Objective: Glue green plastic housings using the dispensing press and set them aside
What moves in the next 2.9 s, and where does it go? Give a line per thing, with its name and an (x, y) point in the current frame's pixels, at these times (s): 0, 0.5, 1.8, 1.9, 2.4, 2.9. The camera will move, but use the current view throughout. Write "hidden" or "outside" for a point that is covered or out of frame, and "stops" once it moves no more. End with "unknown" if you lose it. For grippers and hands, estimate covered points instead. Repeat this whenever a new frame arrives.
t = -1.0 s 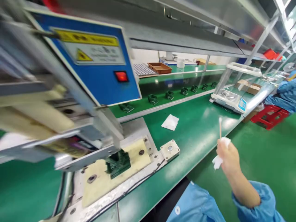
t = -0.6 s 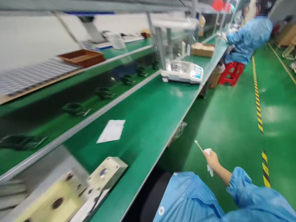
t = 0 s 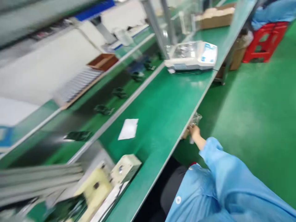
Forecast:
green plastic housing: (69, 208) (69, 208) outside outside outside outside
crumpled white wipe: (209, 148) (189, 135) (152, 145) (152, 146) (152, 146) outside

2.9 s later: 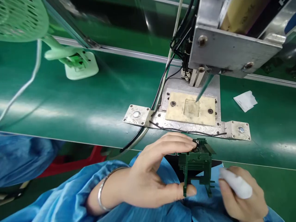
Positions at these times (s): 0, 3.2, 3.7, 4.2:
green plastic housing: (196, 164) (162, 38) stops
crumpled white wipe: (237, 183) hidden (277, 165) hidden

